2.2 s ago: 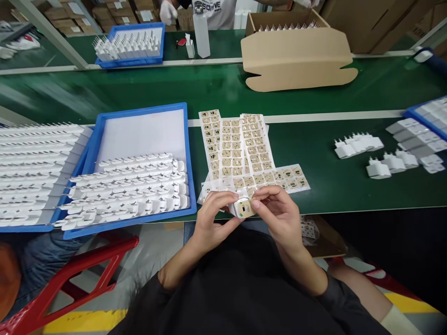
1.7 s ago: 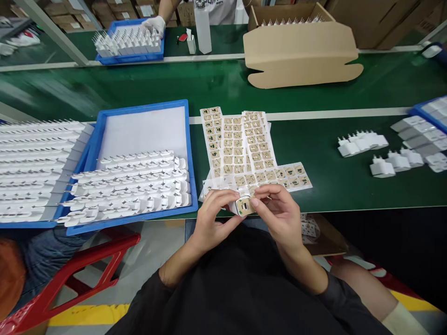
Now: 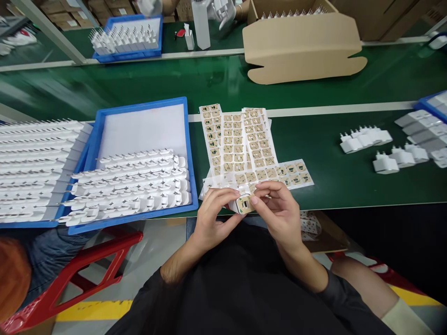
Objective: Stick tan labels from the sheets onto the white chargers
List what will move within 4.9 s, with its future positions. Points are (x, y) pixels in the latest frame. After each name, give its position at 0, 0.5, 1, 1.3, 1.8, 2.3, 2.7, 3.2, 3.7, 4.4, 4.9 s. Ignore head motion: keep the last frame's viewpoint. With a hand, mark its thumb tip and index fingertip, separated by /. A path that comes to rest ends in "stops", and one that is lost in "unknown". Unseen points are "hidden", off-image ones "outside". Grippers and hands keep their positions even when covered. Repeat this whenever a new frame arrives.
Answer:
white USB charger: (241, 204) (239, 203) (237, 202) (237, 198) (240, 202) (238, 203) (237, 200) (240, 200) (241, 202) (236, 188) (248, 195)
tan label: (244, 204) (242, 204) (238, 203) (239, 198) (244, 204) (244, 205) (241, 200) (245, 204) (248, 203) (263, 250) hidden
left hand: (241, 211)/(240, 196) (240, 209)/(240, 196) (239, 206)/(237, 195) (240, 206)/(231, 194) (244, 203)/(238, 204) (244, 204)/(241, 208) (246, 204)/(232, 200) (247, 205)/(239, 203) (249, 206)/(240, 200) (244, 196)/(236, 182) (261, 203)/(260, 185)
right hand: (253, 198)/(257, 187) (249, 199)/(254, 185) (244, 196)/(246, 185) (240, 206)/(241, 187) (245, 198)/(244, 195) (247, 199)/(245, 198) (249, 200)/(240, 190) (250, 196)/(248, 195) (255, 194)/(249, 192) (262, 240)/(260, 243) (293, 222)/(292, 224)

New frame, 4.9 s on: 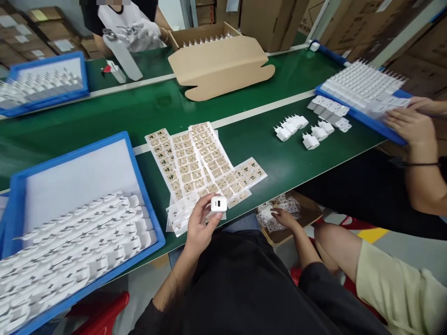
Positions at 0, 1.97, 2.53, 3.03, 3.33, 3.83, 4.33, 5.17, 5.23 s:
white USB charger: (219, 204) (302, 146) stops

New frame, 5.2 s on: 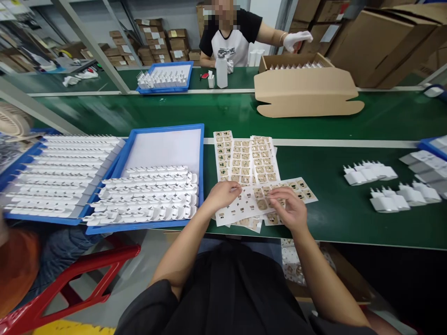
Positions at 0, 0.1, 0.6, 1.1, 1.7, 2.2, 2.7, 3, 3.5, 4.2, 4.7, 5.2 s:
white USB charger: hidden hidden hidden (185, 171) (204, 204) (227, 217) (227, 219) (228, 219) (228, 218) (228, 217) (227, 216) (229, 214)
tan label: (263, 204) (268, 200) (254, 205) (252, 206) (251, 203) (241, 224) (229, 219) (229, 219) (230, 218) (229, 217) stops
left hand: (242, 188)/(243, 192) (241, 189)/(241, 190) (193, 165)/(189, 158) (195, 178)/(191, 172) (208, 212)/(200, 198) (230, 226)/(223, 211) (230, 228)/(229, 210) (230, 228)/(229, 209) (230, 228)/(230, 210) (229, 226)/(229, 209) (228, 224)/(229, 208) (231, 222)/(225, 208)
right hand: (272, 200)/(270, 199) (272, 199)/(271, 199) (260, 202)/(259, 202) (259, 203)/(258, 204) (258, 203)/(257, 203) (248, 215)/(249, 208) (238, 211)/(238, 205) (237, 212)/(237, 204) (238, 211)/(238, 204) (234, 211)/(237, 202) (235, 210)/(235, 201) (232, 218)/(232, 204)

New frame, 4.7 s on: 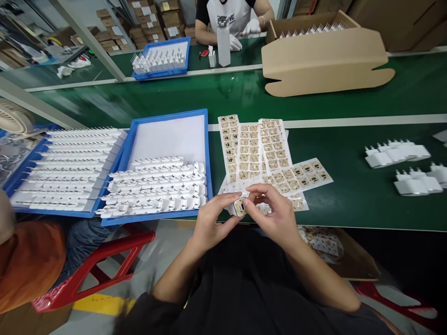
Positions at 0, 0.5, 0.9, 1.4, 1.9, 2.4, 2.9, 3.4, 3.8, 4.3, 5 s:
white USB charger: (239, 207) (241, 204) (246, 206) (248, 208) (250, 207) (252, 210) (249, 215) (242, 207) (243, 208) (242, 208) (267, 196)
tan label: (240, 207) (241, 204) (246, 204) (244, 212) (245, 205) (250, 207) (248, 215) (245, 204) (246, 206) (243, 209) hidden
left hand: (240, 214)/(240, 198) (242, 212)/(236, 198) (244, 209)/(241, 204) (243, 208)/(245, 207) (242, 208)/(240, 200) (247, 208)/(245, 203) (246, 211)/(248, 210) (248, 211)/(239, 200) (249, 212)/(243, 201) (247, 212)/(241, 198) (262, 204)/(261, 188)
right hand: (247, 200)/(247, 190) (245, 209)/(243, 194) (241, 204)/(245, 198) (246, 202)/(248, 202) (249, 216)/(249, 197) (249, 207)/(252, 200) (250, 205)/(252, 204) (242, 211)/(246, 196) (254, 197)/(249, 198) (254, 208)/(249, 207) (303, 231)/(302, 233)

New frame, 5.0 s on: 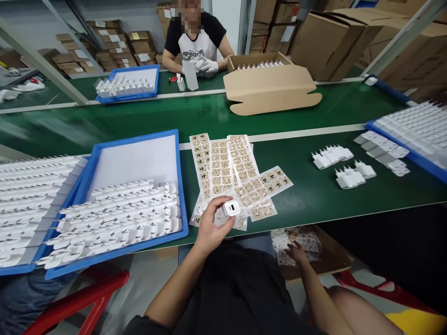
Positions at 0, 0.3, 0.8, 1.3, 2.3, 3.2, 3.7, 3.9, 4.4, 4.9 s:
nearly empty label sheet: (222, 207) (222, 207) (222, 207) (222, 207) (216, 207) (216, 207) (207, 205) stops
white USB charger: (231, 208) (240, 209) (260, 216) (339, 185) (328, 185) stops
white USB charger: hidden hidden hidden hidden hidden hidden hidden hidden (150, 183) (177, 228)
left hand: (232, 216)/(229, 200) (238, 215)/(239, 200) (248, 221)/(249, 201) (227, 215)/(229, 205) (228, 205)/(227, 191) (221, 191)/(223, 193) (175, 184)/(172, 173) (156, 180)/(146, 179) (153, 184)/(152, 177) (182, 237)/(176, 214)
right hand: (280, 234)/(280, 237) (285, 248)/(284, 251) (259, 223)/(258, 207) (337, 189)/(345, 188) (237, 191)/(236, 192) (243, 196)/(242, 197) (245, 200)/(246, 198) (245, 200)/(245, 198) (245, 200)/(245, 198) (240, 203)/(240, 201)

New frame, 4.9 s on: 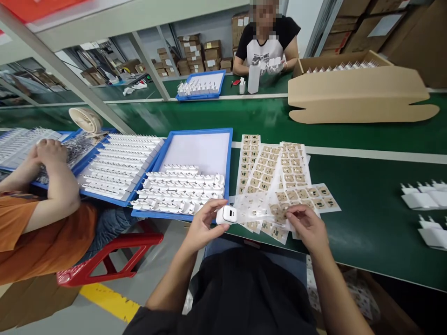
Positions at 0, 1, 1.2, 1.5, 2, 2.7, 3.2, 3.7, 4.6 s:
white USB charger: (226, 215) (245, 231) (244, 230) (246, 228) (249, 230) (252, 228) stops
tan label: (280, 215) (256, 238) (256, 238) (260, 239) (265, 239) (259, 231) (255, 227) stops
left hand: (229, 225)/(227, 204) (246, 245)/(240, 218) (241, 241)/(239, 217) (243, 231)/(243, 214) (245, 236)/(254, 213) (253, 243)/(252, 218) (252, 240)/(252, 216) stops
right hand: (286, 214)/(287, 213) (268, 236)/(270, 234) (268, 237)/(270, 235) (269, 233)/(273, 234) (271, 233)/(272, 227) (266, 224)/(270, 216) (263, 222)/(267, 213) (263, 222)/(267, 213) (261, 221)/(267, 209)

